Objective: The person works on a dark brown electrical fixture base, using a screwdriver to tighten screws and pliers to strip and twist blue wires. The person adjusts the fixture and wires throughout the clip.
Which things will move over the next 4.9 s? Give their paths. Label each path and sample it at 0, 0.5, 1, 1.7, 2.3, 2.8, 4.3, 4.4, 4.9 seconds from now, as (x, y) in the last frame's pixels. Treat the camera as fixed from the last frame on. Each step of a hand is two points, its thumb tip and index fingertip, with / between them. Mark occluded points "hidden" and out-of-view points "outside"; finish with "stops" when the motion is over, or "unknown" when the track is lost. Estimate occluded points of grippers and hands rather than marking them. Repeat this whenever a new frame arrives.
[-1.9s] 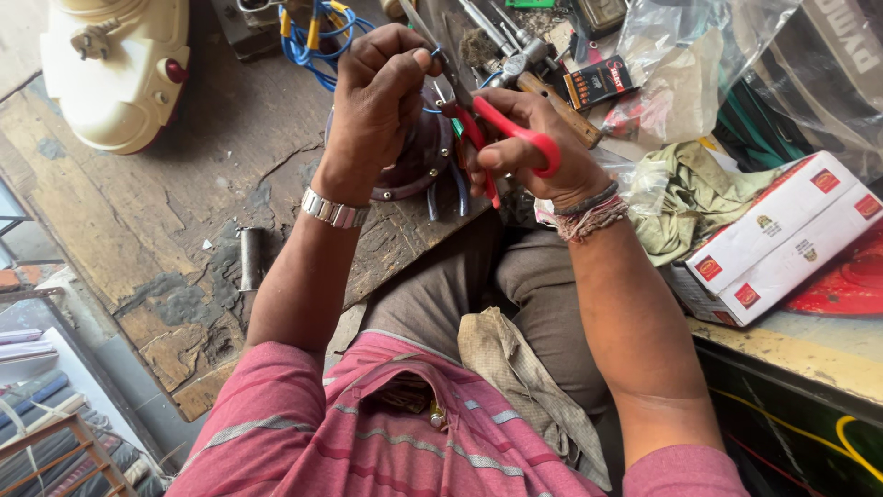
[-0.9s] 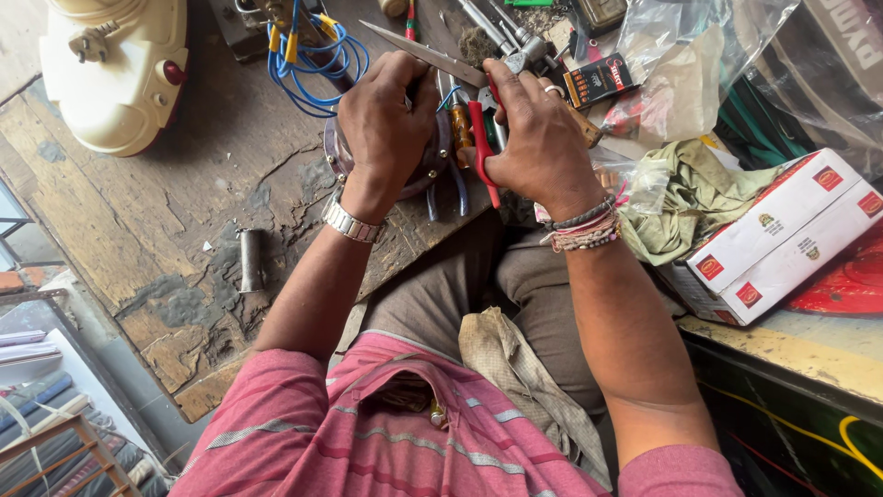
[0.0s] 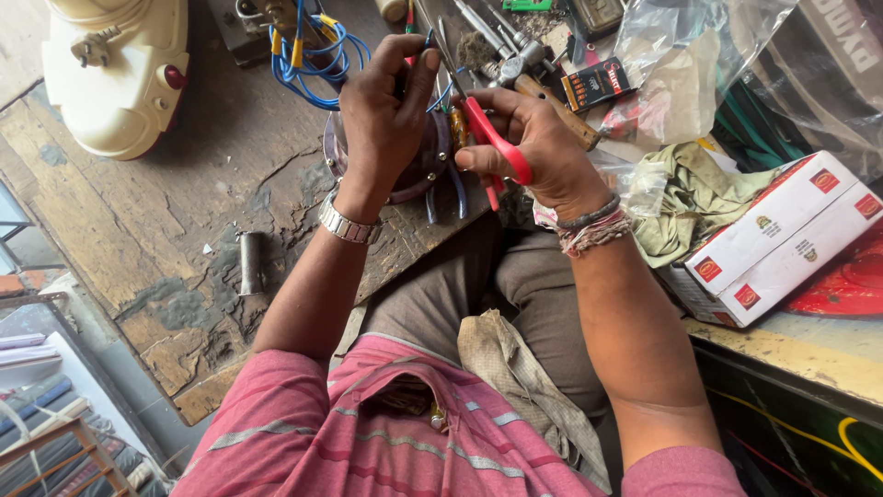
red-handled scissors: (465, 101) (467, 92) (480, 95) (510, 86) (489, 98) (488, 100) (476, 92) stops
blue wires with yellow sleeves: (317, 62) (314, 68) (330, 32) (323, 65) (318, 72) (318, 67) (311, 71) stops
left hand: (434, 57)/(426, 48) (428, 72)/(419, 76) (403, 74)/(413, 67) (507, 262)/(503, 261) (419, 124)/(423, 86) (416, 114)/(409, 106) (434, 59)/(432, 46) (442, 60)/(441, 50) (438, 55)/(433, 48)
right hand: (464, 157)/(460, 108) (456, 167)/(475, 84) (517, 116)/(458, 97) (480, 130)/(500, 86) (468, 144)/(493, 90) (467, 148)/(495, 90) (455, 168)/(476, 68) (453, 168)/(474, 71) (458, 158)/(478, 77)

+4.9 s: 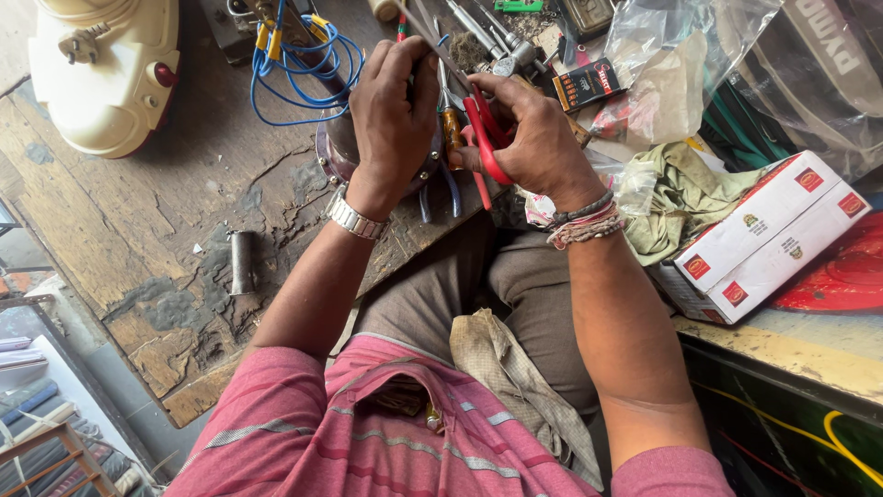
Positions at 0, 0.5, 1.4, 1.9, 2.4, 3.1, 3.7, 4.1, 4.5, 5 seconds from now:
red-handled scissors: (469, 95) (473, 98) (524, 67) (563, 67) (530, 72) (530, 74) (497, 109) (510, 82) (473, 65) (473, 65)
left hand: (431, 57)/(426, 49) (434, 52)/(434, 57) (434, 94)/(429, 73) (428, 133)/(425, 121) (415, 129)/(424, 125) (424, 139)/(428, 133) (424, 141)/(426, 134) (418, 134)/(423, 130) (401, 126)/(408, 136) (408, 155)/(414, 144)
right hand: (451, 160)/(471, 79) (460, 155)/(470, 79) (495, 142)/(539, 50) (530, 116)/(569, 94) (515, 130)/(554, 94) (511, 128)/(553, 106) (501, 170)/(515, 165) (527, 127)/(538, 105) (444, 133)/(443, 97) (430, 137)/(427, 163)

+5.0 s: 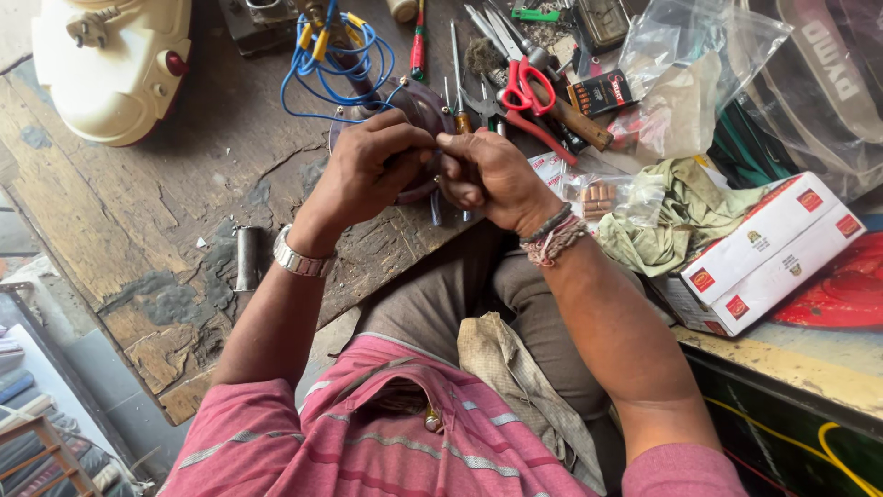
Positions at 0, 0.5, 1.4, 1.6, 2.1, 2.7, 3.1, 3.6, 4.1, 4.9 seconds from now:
left hand: (423, 155)/(429, 143) (423, 152)/(425, 139) (423, 144)/(423, 133) (423, 142)/(422, 131) (424, 143)/(423, 133) (427, 139)/(425, 127) (428, 140)/(427, 127) (420, 145)/(426, 132) (402, 129)/(392, 92) (394, 123)/(397, 96)
right hand: (445, 138)/(438, 164) (436, 146)/(438, 168) (443, 150)/(446, 120) (438, 150)/(447, 138) (441, 146)/(443, 130) (449, 136)/(448, 123) (448, 125)/(449, 113) (448, 142)/(444, 129) (445, 171)/(447, 155) (404, 105)/(402, 94)

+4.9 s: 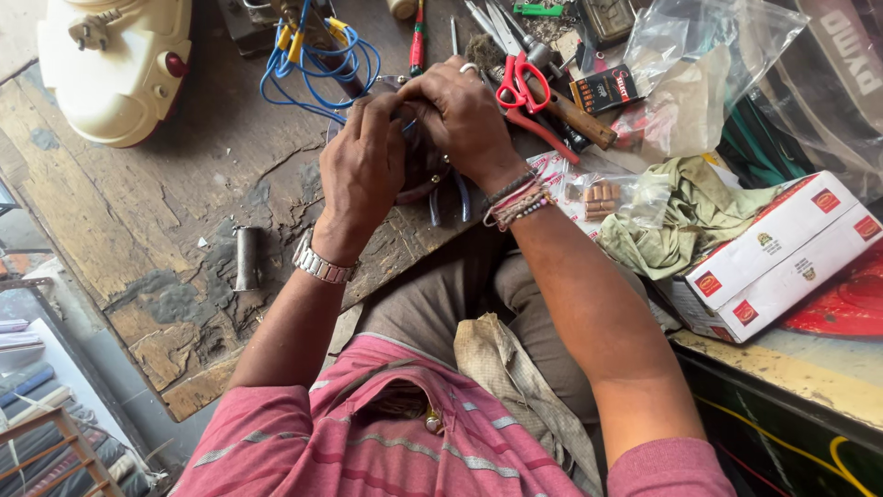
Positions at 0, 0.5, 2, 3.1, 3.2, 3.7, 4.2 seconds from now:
blue wires with yellow sleeves: (322, 76) (329, 74) (331, 81) (328, 75) (328, 72) (333, 96) (338, 100)
left hand: (396, 122)/(399, 95) (418, 147)/(430, 123) (427, 137)/(429, 115) (432, 149)/(436, 135) (434, 152)/(438, 135) (451, 180)/(442, 155) (355, 165)/(345, 137)
right hand: (406, 104)/(404, 94) (437, 147)/(441, 146) (452, 132)/(452, 109) (448, 139)/(451, 126) (446, 143)/(451, 133) (418, 176)/(418, 150) (413, 205)/(408, 135)

